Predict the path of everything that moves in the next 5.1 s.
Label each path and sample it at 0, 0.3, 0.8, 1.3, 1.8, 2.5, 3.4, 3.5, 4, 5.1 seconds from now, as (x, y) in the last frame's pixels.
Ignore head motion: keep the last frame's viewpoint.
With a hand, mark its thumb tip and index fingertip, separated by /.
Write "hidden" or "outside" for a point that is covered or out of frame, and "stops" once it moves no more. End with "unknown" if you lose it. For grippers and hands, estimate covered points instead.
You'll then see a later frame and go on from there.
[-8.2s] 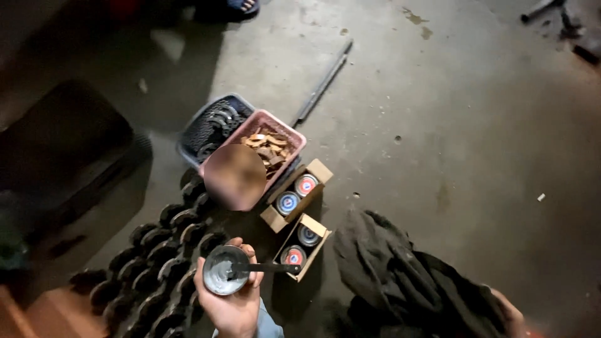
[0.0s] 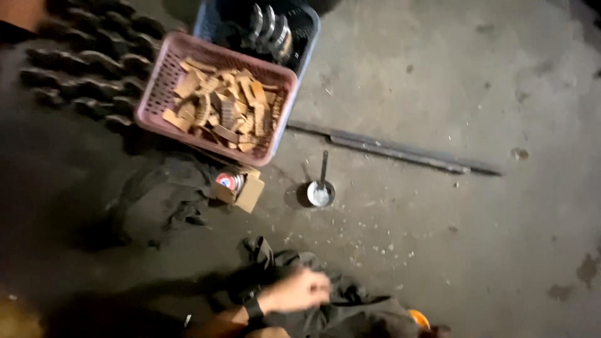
dark olive cloth: (324, 302) (358, 319) (360, 315) (335, 274) hidden hidden hidden hidden (325, 336) (325, 336)
open metal tin of grey paste: (320, 194) (320, 194) (320, 194) (320, 194) (320, 194) (320, 194) (320, 194) (320, 194) hidden (334, 222)
flat dark stirring stick: (324, 169) (324, 169) (324, 169) (324, 169) (324, 169) (324, 169) (324, 169) (324, 169) hidden (368, 231)
long metal bar: (394, 148) (394, 148) (394, 148) (394, 148) (427, 133) (451, 103) (439, 102) (430, 95) stops
short metal bar: (398, 157) (398, 157) (398, 157) (398, 157) (398, 157) (398, 157) (398, 157) (398, 157) (405, 166) (397, 174)
left hand: (324, 300)/(326, 297) (347, 311)/(353, 293) (353, 281)/(355, 271) (345, 284)/(335, 285) (333, 115)/(335, 112) (363, 76)/(370, 71) (368, 77)/(376, 60) (375, 108)/(380, 87) (367, 151)/(368, 146) (337, 253)/(326, 193)
right hand: (421, 336)/(424, 320) outside/(435, 322) (420, 326)/(428, 302) (440, 307)/(437, 301) (516, 166)/(513, 145) (557, 138)/(558, 128) (551, 129)/(567, 109) (524, 143)/(533, 125) (464, 183)/(464, 166) (375, 242)/(379, 227)

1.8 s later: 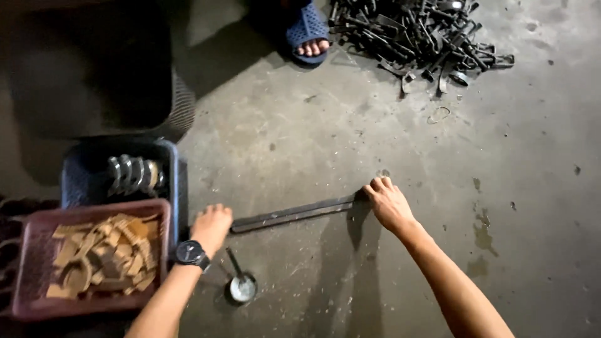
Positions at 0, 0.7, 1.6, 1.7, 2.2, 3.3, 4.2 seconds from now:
open metal tin of grey paste: (242, 288) (242, 288) (242, 288) (242, 288) hidden (233, 336) (255, 335)
flat dark stirring stick: (234, 264) (234, 264) (234, 264) (234, 264) hidden outside (265, 337)
long metal bar: (296, 209) (310, 174) (310, 171) (301, 168) stops
short metal bar: (293, 219) (293, 219) (293, 219) (293, 219) (297, 240) (279, 258) (279, 258)
left hand: (224, 222)/(225, 218) (235, 182)/(238, 176) (239, 181)/(239, 166) (256, 201)/(252, 184) (261, 242)/(260, 237) outside/(213, 312) (209, 316)/(252, 318)
right hand: (378, 201)/(367, 186) (392, 170)/(388, 162) (382, 166)/(382, 150) (370, 184)/(367, 170) (348, 232)/(341, 218) outside outside

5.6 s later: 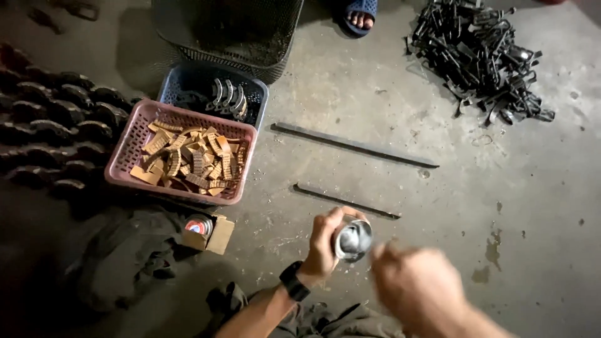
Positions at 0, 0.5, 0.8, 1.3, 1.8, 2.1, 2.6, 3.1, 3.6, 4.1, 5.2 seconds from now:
flat dark stirring stick: (368, 246) (371, 238) (366, 239) (357, 239) (366, 234) (367, 234) (374, 237) (377, 240) (371, 231) (367, 246) (354, 242)
left hand: (336, 210)/(364, 221) (339, 210)/(368, 221) (339, 211)/(366, 220) (335, 213)/(359, 223) (336, 210)/(359, 221) (329, 219)/(351, 210) (325, 208)/(362, 209) (341, 210)/(367, 223) (335, 217)/(361, 219) (334, 214)/(358, 213) (333, 212)/(354, 218)
right hand: (378, 258)/(387, 268) (379, 249)/(381, 252) (373, 255)/(376, 256) (367, 258)/(376, 264) (383, 248)/(384, 234) (374, 239)/(374, 246) (390, 250)/(384, 239) (398, 252)/(389, 230) (382, 242)/(381, 242) (377, 247)/(380, 254) (361, 254)/(371, 252)

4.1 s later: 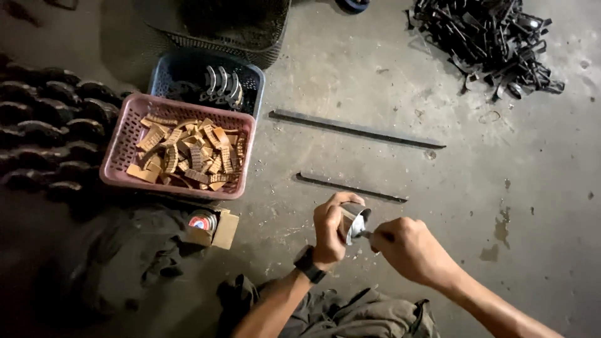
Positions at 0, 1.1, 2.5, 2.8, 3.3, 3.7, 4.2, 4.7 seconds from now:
flat dark stirring stick: (368, 235) (356, 232) (361, 213) (361, 216) (373, 218) (368, 225) (370, 233) (357, 235)
left hand: (335, 205)/(359, 202) (334, 202)/(355, 207) (331, 204)/(351, 204) (330, 206)/(351, 207) (337, 206)/(359, 210) (332, 204)/(357, 209) (334, 218)/(353, 209) (335, 206)/(357, 211)
right hand: (379, 236)/(382, 243) (363, 243)/(373, 241) (367, 236)/(368, 228) (371, 231)/(374, 224) (388, 228)/(387, 218) (386, 245)/(377, 223) (375, 233)/(376, 241) (370, 242)/(375, 248)

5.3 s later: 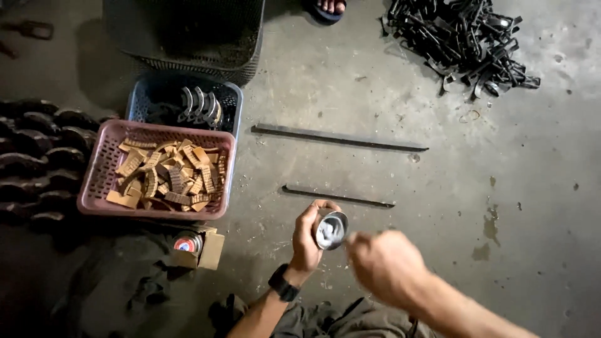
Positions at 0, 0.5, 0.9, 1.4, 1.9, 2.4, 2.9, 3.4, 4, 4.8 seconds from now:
flat dark stirring stick: (345, 239) (342, 242) (341, 233) (341, 231) (344, 228) (348, 223) (350, 231) (346, 231) (348, 225) (349, 221)
right hand: (356, 243)/(362, 247) (360, 253)/(362, 251) (352, 247)/(356, 244) (351, 245)/(354, 242) (356, 254)/(355, 240) (362, 249)/(365, 240) (359, 242)/(361, 240) (355, 241)/(362, 240) (358, 234)/(362, 240) (358, 229)/(363, 236)

